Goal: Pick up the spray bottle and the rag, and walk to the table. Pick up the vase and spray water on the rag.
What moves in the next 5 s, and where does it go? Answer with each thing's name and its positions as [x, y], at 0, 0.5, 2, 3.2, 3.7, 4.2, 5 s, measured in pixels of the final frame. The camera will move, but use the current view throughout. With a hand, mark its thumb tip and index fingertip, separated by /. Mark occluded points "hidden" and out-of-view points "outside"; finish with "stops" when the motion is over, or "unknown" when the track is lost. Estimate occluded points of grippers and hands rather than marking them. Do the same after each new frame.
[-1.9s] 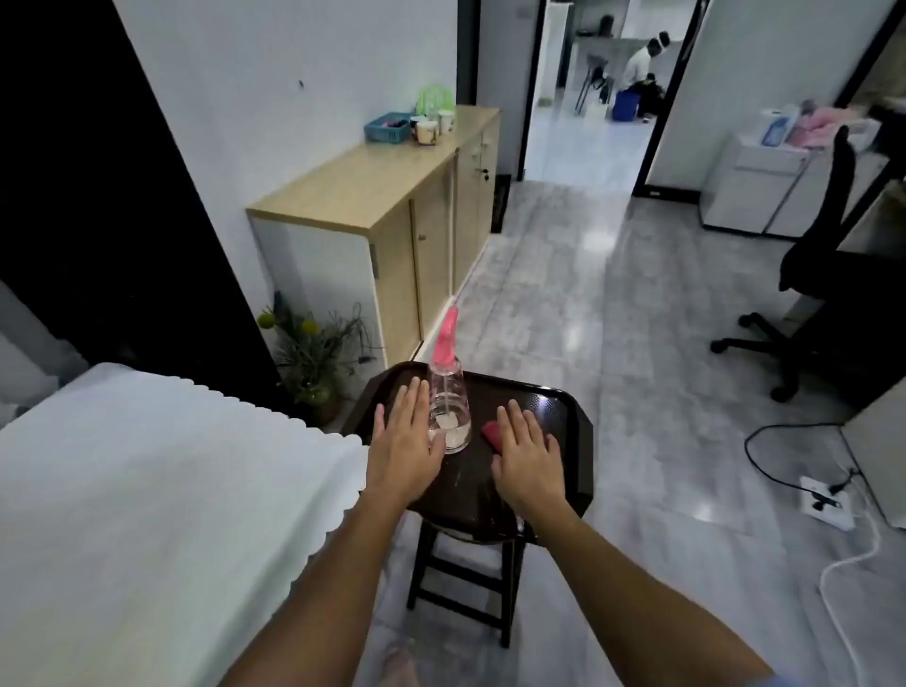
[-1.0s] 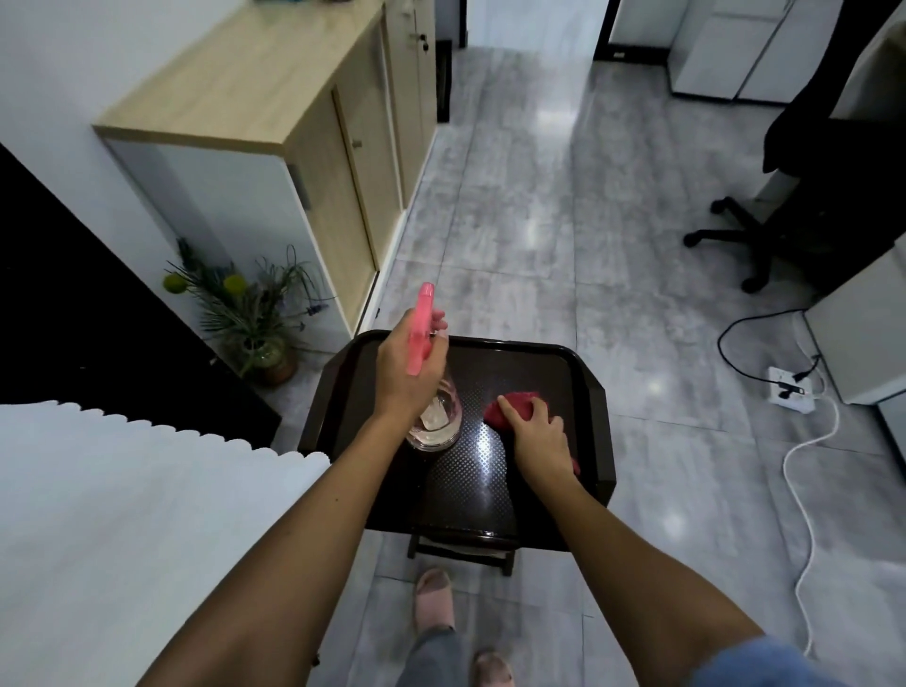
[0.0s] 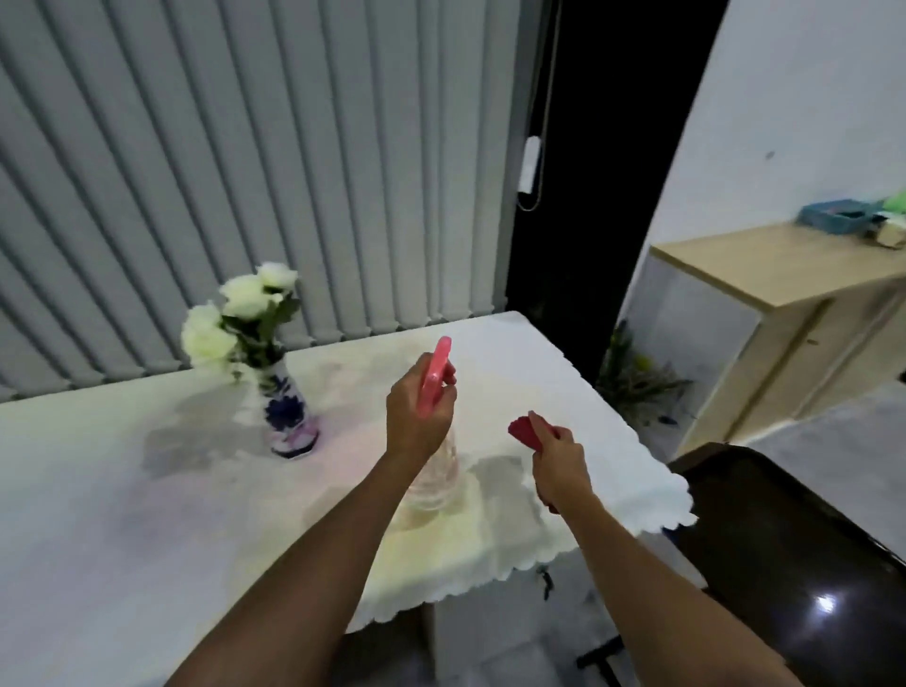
clear spray bottle with pink trigger: [433, 436] [204, 483] [196, 463] [137, 458] [105, 385] [100, 448] [98, 443]
dark red rag: [535, 439] [369, 447] [330, 469] stops
blue and white vase with white roses: [280, 397] [280, 397] [276, 392] [203, 219] [201, 269] [232, 218] [272, 368]
left hand: [447, 388]/[453, 380] [204, 427]/[208, 420] [192, 409]/[197, 405] [158, 347]/[180, 348] [91, 260]/[114, 261] [110, 325]/[120, 290] [80, 368]/[85, 365]
right hand: [544, 453]/[533, 410] [394, 462]/[394, 423] [270, 424]/[276, 392] [186, 240]/[199, 230] [193, 290]/[202, 274] [217, 243]/[220, 234] [252, 384]/[276, 355]

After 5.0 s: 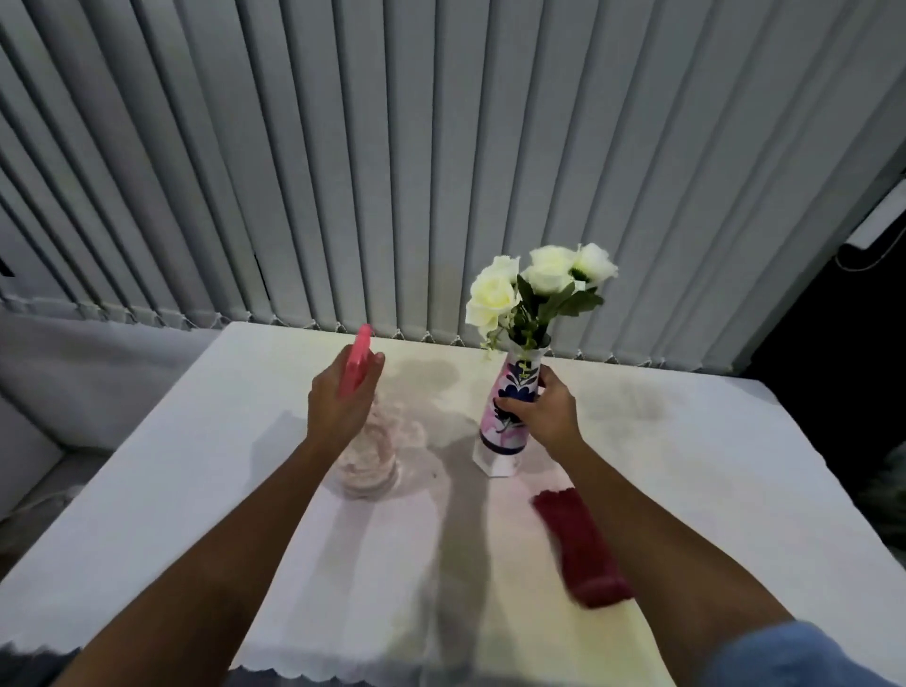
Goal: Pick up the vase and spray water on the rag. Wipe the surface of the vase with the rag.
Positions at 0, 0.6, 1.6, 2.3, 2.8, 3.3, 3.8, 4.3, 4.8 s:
clear spray bottle with pink trigger: [362, 418] [349, 426] [341, 418] stops
dark red rag: [580, 547] [580, 547] [592, 514] [631, 369] [639, 303] [693, 293] [702, 300] [665, 351] [760, 235]
blue and white vase with white roses: [515, 390] [502, 417] [501, 414] [509, 273] [530, 190] [541, 190] [529, 196] [543, 211] [557, 227]
left hand: [375, 349]/[373, 342] [357, 374]/[341, 369] [516, 452]/[495, 417] [535, 313]/[516, 288] [559, 224]/[549, 218] [576, 220]/[557, 219] [568, 219]/[548, 227] [551, 239]/[547, 230] [573, 252]/[580, 257]
right hand: [494, 400]/[518, 375] [486, 433]/[504, 405] [552, 538]/[559, 494] [602, 362]/[614, 316] [599, 260]/[602, 217] [589, 316]/[600, 267] [589, 317]/[606, 265] [633, 274]/[616, 254] [614, 302]/[624, 236]

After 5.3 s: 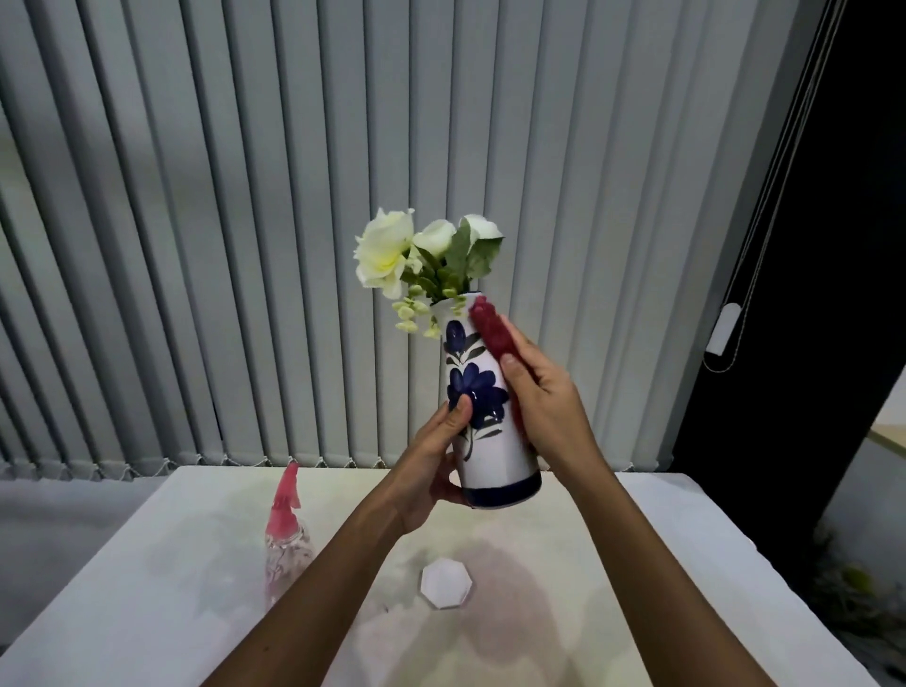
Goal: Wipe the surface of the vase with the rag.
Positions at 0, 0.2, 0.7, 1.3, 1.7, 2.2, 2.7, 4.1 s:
dark red rag: [498, 347] [501, 396] [480, 334] [490, 323] [478, 384] [481, 338] [463, 336] [457, 348]
blue and white vase with white roses: [478, 382] [456, 368] [466, 385] [473, 375] [436, 342] [452, 352] [455, 353] [444, 350]
left hand: [475, 395]/[494, 392] [451, 383]/[470, 385] [478, 420]/[476, 395] [478, 439]/[474, 402] [442, 384]/[440, 372] [461, 407]/[451, 379] [460, 412]/[457, 382] [447, 410]/[452, 391]
right hand: [504, 353]/[499, 311] [506, 413]/[503, 369] [492, 351]/[491, 306] [500, 347]/[504, 294] [487, 413]/[485, 365] [488, 344]/[479, 308] [485, 352]/[478, 304] [466, 359]/[470, 317]

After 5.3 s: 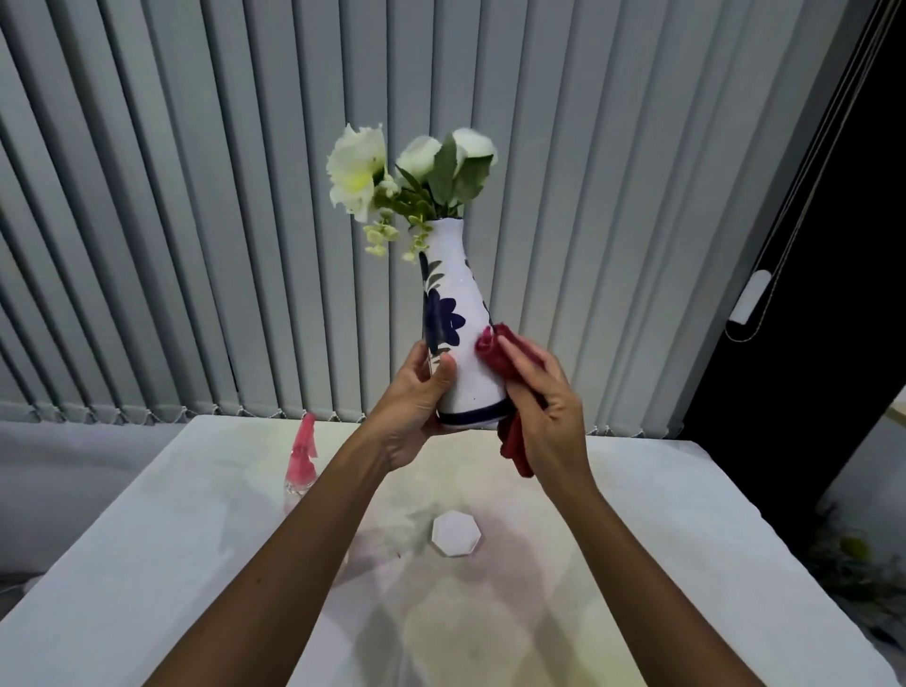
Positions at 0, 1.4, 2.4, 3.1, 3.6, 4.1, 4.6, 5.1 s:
dark red rag: [508, 375] [489, 324] [487, 330] [490, 332] [495, 347] [503, 255] [486, 340] [504, 270]
blue and white vase with white roses: [453, 309] [452, 305] [449, 305] [449, 300] [453, 319] [467, 332] [443, 304] [469, 307]
left hand: [454, 345]/[464, 335] [444, 339]/[466, 342] [453, 352]/[458, 330] [453, 342]/[456, 331] [466, 380]/[464, 341] [475, 392]/[469, 343] [441, 357]/[456, 342] [459, 363]/[462, 335]
right hand: [508, 373]/[500, 331] [479, 336]/[475, 306] [490, 362]/[494, 308] [486, 354]/[494, 306] [493, 310]/[487, 274] [502, 272]/[517, 222] [488, 322]/[482, 280] [511, 279]/[516, 231]

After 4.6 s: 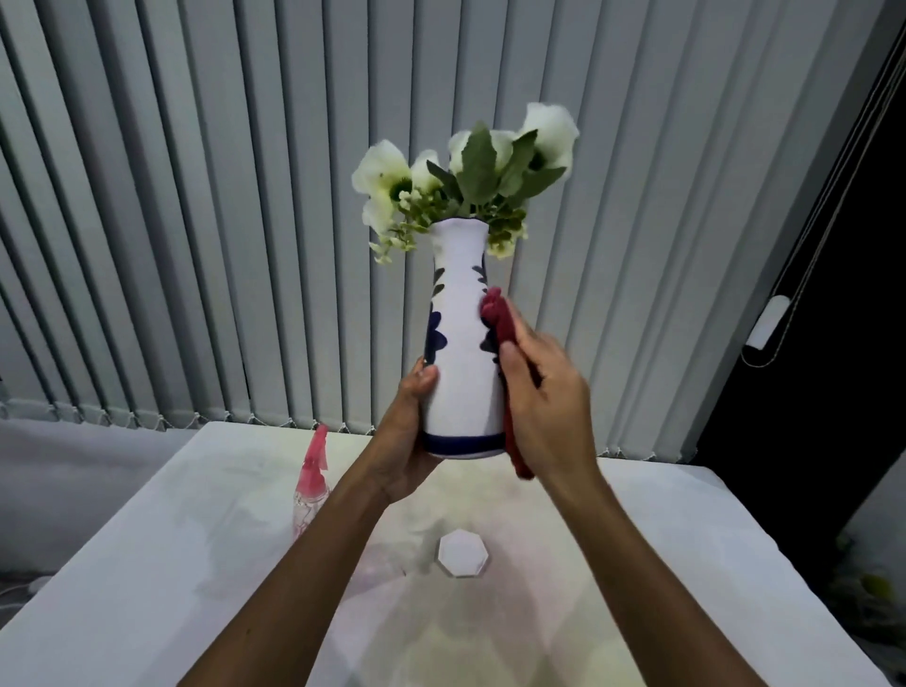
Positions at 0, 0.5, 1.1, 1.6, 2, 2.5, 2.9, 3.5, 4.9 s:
dark red rag: [504, 361] [525, 292] [519, 280] [501, 349] [521, 347] [527, 366] [520, 381] [518, 359] [516, 418]
blue and white vase with white roses: [462, 323] [488, 327] [492, 344] [472, 342] [476, 354] [492, 380] [487, 355] [488, 356] [470, 363]
left hand: [460, 377]/[472, 361] [479, 384]/[479, 354] [486, 424]/[505, 396] [448, 376]/[479, 383] [482, 424]/[487, 383] [506, 441]/[499, 409] [485, 406]/[483, 376] [475, 394]/[480, 375] [481, 411]/[470, 376]
right hand: [507, 343]/[502, 301] [531, 301]/[538, 254] [530, 298]/[538, 246] [501, 368]/[509, 322] [519, 342]/[528, 302] [525, 333]/[513, 310] [520, 405]/[524, 356] [525, 385]/[530, 337] [522, 413]/[521, 376]

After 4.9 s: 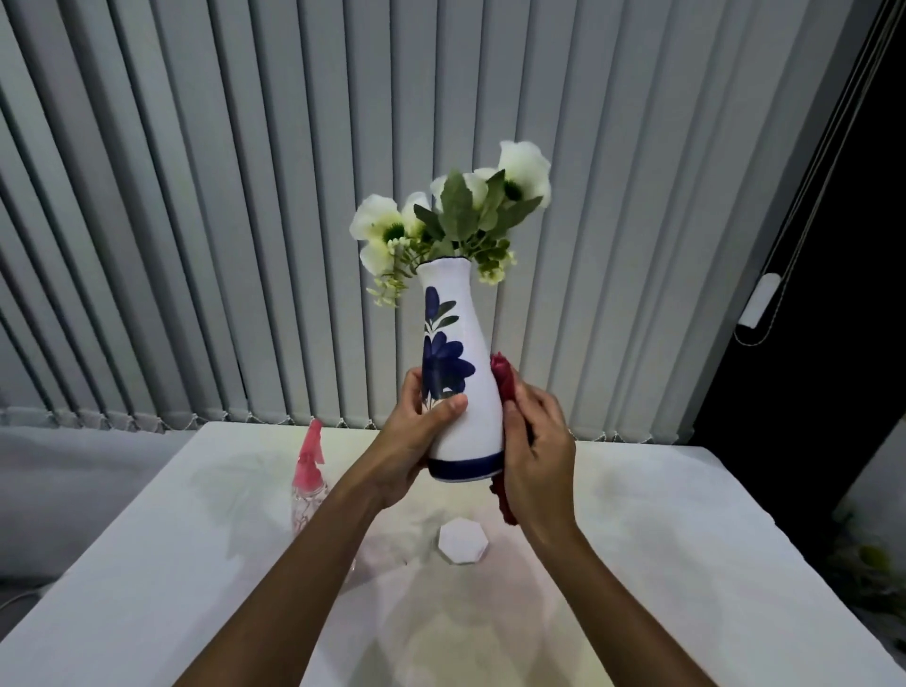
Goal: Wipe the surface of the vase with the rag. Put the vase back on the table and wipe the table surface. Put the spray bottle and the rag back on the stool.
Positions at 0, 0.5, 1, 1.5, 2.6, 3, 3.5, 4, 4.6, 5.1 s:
dark red rag: [504, 404] [513, 303] [515, 378] [527, 326] [543, 583] [554, 590] [554, 589] [554, 591] [548, 591] [586, 638]
blue and white vase with white roses: [456, 351] [493, 370] [482, 368] [504, 390] [476, 460] [474, 477] [468, 486] [469, 495] stops
left hand: [468, 398]/[457, 364] [477, 403]/[484, 393] [488, 427]/[471, 379] [507, 451]/[506, 405] [486, 495]/[462, 464] [477, 517]/[466, 477] [473, 522]/[464, 481] [467, 532]/[466, 483] [396, 579]/[373, 566] [347, 550]/[298, 510]
right hand: [509, 399]/[507, 362] [527, 318]/[532, 278] [520, 371]/[520, 331] [539, 339]/[549, 294] [551, 579]/[543, 561] [529, 592]/[538, 570] [528, 592]/[538, 563] [531, 596]/[537, 564] [546, 596]/[534, 559] [592, 605]/[580, 609]

